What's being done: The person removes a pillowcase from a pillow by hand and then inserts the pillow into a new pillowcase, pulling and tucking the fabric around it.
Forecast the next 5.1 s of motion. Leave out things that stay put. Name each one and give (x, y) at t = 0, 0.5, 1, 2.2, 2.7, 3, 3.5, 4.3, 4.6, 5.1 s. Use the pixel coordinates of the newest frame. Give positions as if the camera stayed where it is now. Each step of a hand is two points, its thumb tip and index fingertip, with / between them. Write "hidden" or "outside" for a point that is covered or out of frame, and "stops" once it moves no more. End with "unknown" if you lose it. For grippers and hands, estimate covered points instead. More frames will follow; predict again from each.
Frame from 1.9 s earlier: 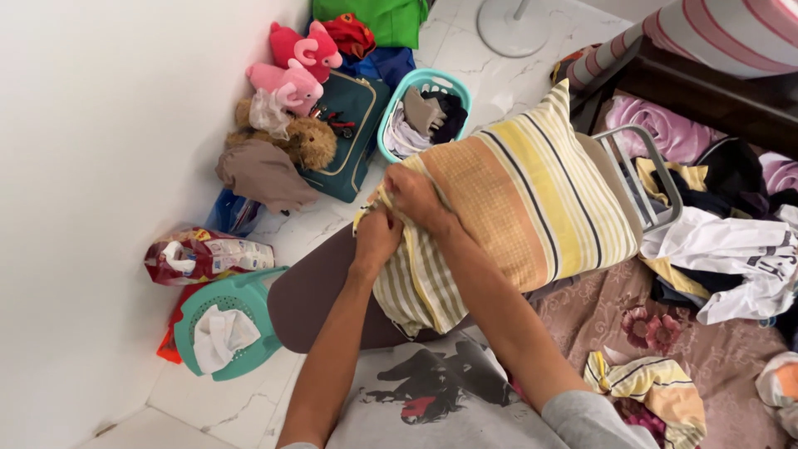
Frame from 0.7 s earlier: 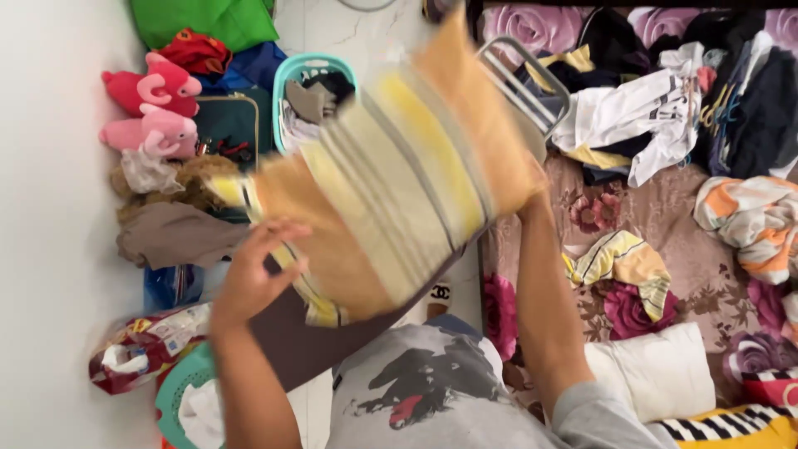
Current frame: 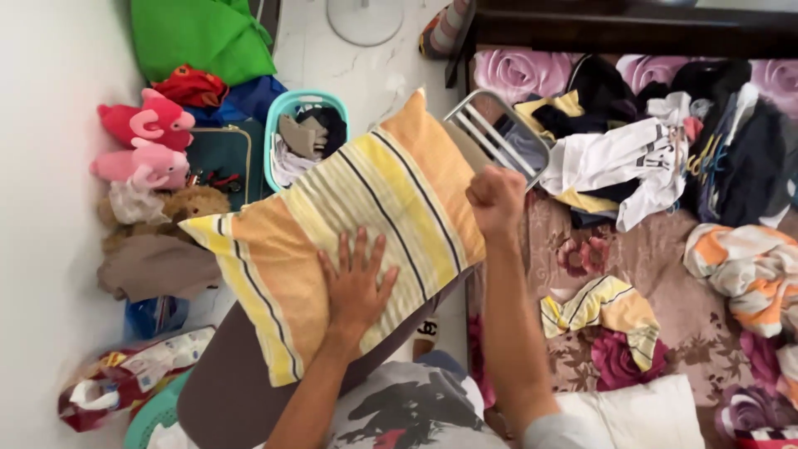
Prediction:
yellow and orange striped pillow: (343, 231) (343, 231) (328, 228) (351, 243) (369, 245) (347, 249) (343, 260) (308, 229) (309, 222) (284, 166)
left hand: (394, 267)/(380, 236) (412, 230)/(402, 196) (426, 236)/(396, 191) (343, 246)/(321, 218) (353, 250)/(328, 223) (349, 247)/(332, 225) (288, 263)/(268, 250) (298, 206)/(284, 185) (251, 209)/(220, 196) (160, 256)/(146, 235)
right hand: (462, 177)/(473, 200) (492, 190)/(492, 215) (469, 215)/(474, 211) (464, 185)/(470, 193) (406, 174)/(420, 186) (362, 185)/(369, 194) (329, 218)/(332, 183) (375, 223)/(368, 188) (391, 205)/(419, 160) (420, 135)/(416, 120)

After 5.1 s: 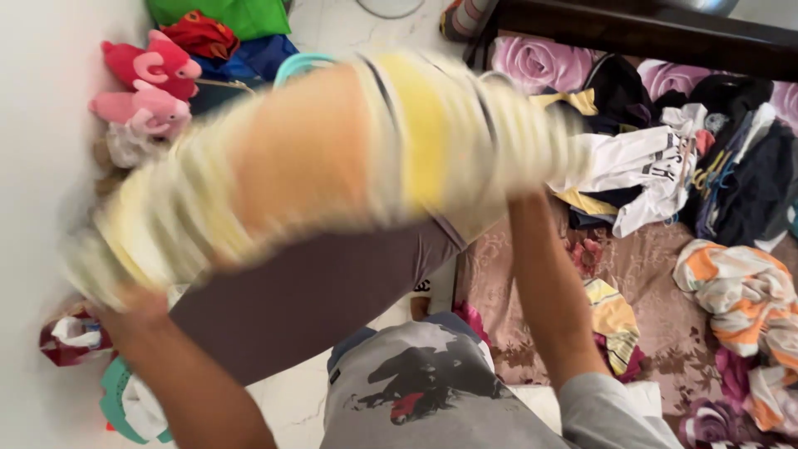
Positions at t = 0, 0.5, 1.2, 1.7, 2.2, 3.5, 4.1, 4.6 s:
yellow and orange striped pillow: (324, 156) (346, 216) (335, 238) (381, 242) (478, 271) outside stops
white pillow with red round logo: (611, 402) (611, 402) (611, 402) (611, 402) (611, 402) (611, 402) outside outside
yellow and orange striped pillowcase: (608, 318) (608, 318) (608, 318) (608, 318) (608, 318) (608, 318) (608, 318) (617, 361)
left hand: (188, 237)/(174, 213) (313, 232)/(299, 213) (299, 258)/(263, 241) (285, 278)/(268, 258) (391, 240)/(395, 224) (590, 417)/(577, 378) outside (574, 388)/(566, 377)
right hand: (469, 140)/(467, 124) (366, 218)/(357, 215) (368, 206)/(358, 178) (467, 183)/(466, 194) (562, 343)/(546, 326) outside outside outside

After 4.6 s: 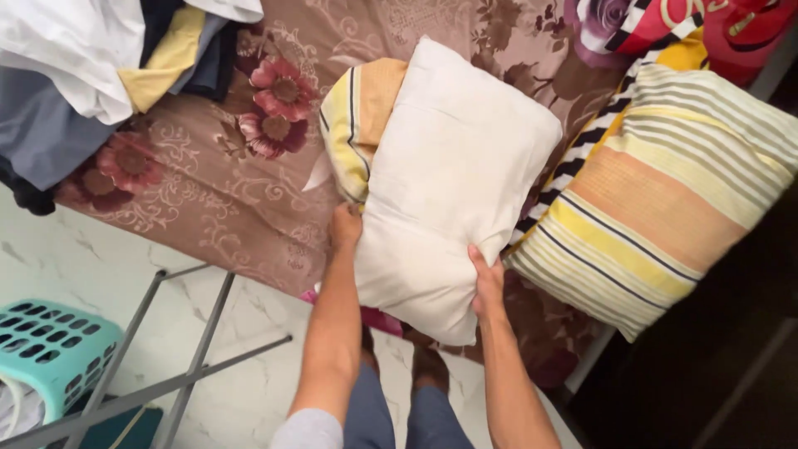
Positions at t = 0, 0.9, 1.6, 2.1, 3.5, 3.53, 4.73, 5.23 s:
white pillow with red round logo: (443, 193) outside outside stops
yellow and orange striped pillowcase: (355, 122) outside outside outside outside outside outside outside
left hand: (358, 206)/(349, 202) (285, 441)/(271, 409) unknown
right hand: (474, 248)/(479, 237) (274, 407)/(261, 330) outside outside outside outside outside outside

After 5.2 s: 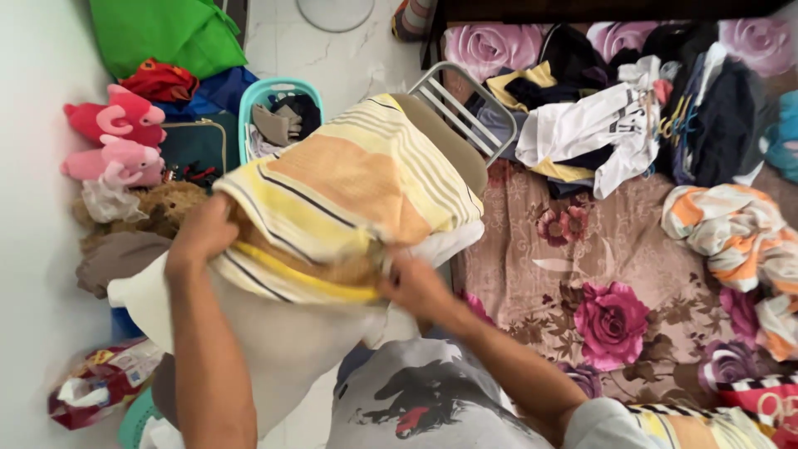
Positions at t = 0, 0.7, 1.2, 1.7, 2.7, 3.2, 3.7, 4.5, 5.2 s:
white pillow with red round logo: (287, 306) (287, 306) (287, 306) (287, 306) (287, 306) (374, 171) (338, 231) (337, 250) (367, 246)
yellow and orange striped pillowcase: (349, 200) (476, 83) (445, 119) (428, 90) (436, 95) (438, 123) (438, 139) (441, 135) (439, 132)
left hand: (232, 225)/(236, 195) (380, 121)/(376, 81) (383, 129)/(375, 86) (353, 98)/(339, 63) (372, 135)/(367, 116) (364, 130)/(363, 109) (424, 235)/(425, 197) (401, 199)/(409, 173) (420, 183)/(412, 168)
right hand: (380, 283)/(379, 264) (513, 169)/(541, 142) (500, 160)/(513, 145) (454, 160)/(474, 135) (471, 173)/(472, 153) (469, 231)/(463, 222) (456, 239)/(466, 223) (421, 242)/(421, 233) (433, 208)/(440, 205)

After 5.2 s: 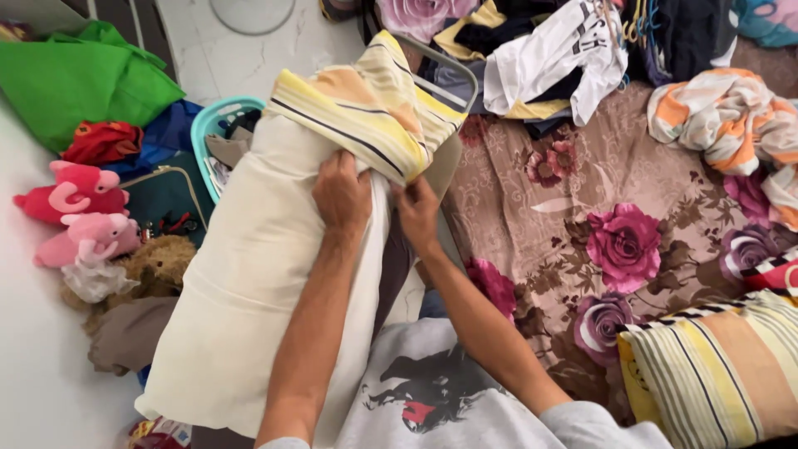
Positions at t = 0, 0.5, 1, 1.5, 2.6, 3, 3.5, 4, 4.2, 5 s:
white pillow with red round logo: (274, 274) (281, 284) (307, 288) (285, 301) (253, 296) (264, 296) (279, 293) (318, 269) (349, 260) (321, 257)
yellow and orange striped pillowcase: (372, 110) (373, 113) (362, 108) (351, 139) (304, 81) (289, 92) (327, 104) (363, 102) (372, 94) (372, 102)
left hand: (368, 168)/(355, 155) (385, 193)/(371, 166) (275, 201)/(261, 207) (263, 199)/(247, 195) (349, 155)/(344, 120) (348, 161)/(339, 132) (380, 175)/(368, 144) (226, 307)/(243, 274) (281, 204)/(259, 187) (297, 175)/(282, 174)
right hand: (392, 187)/(398, 182) (415, 191)/(426, 169) (366, 141)/(355, 129) (300, 209)/(296, 178) (352, 117)/(367, 114) (327, 108)/(333, 111) (385, 140)/(386, 143) (407, 162)/(408, 136) (411, 162)/(402, 149) (353, 141)/(341, 129)

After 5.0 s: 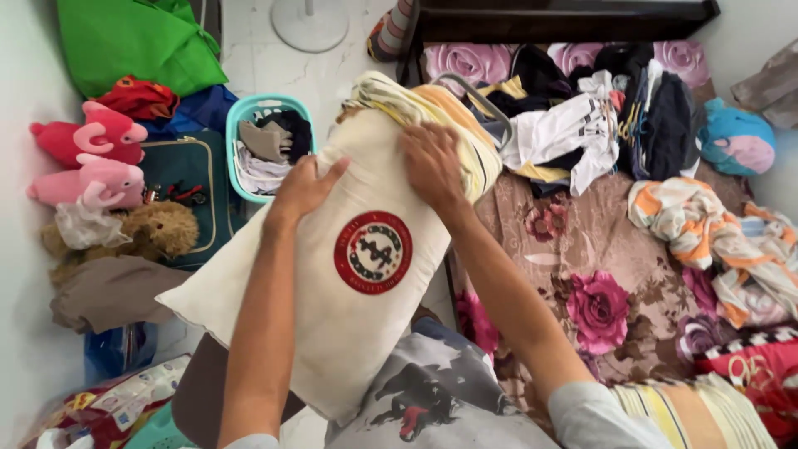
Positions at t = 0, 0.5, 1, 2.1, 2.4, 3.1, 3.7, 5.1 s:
white pillow with red round logo: (343, 249) (320, 276) (302, 268) (341, 249) (352, 243) (373, 239) (287, 187) (339, 209)
yellow and orange striped pillowcase: (436, 122) (412, 137) (375, 154) (412, 150) (402, 150) (411, 147) (385, 73) (402, 117)
left hand: (349, 167)/(327, 165) (340, 192)/(326, 168) (314, 176)/(309, 166) (427, 206)/(423, 178) (420, 198)/(415, 177) (293, 223)/(265, 212) (239, 153)/(259, 160) (411, 195)/(411, 170)
right hand: (409, 151)/(402, 137) (330, 147)/(337, 142) (316, 221)/(305, 194) (444, 237)/(449, 223) (417, 260)/(413, 249) (391, 207)/(375, 190) (387, 108)/(387, 83) (446, 189)/(449, 179)

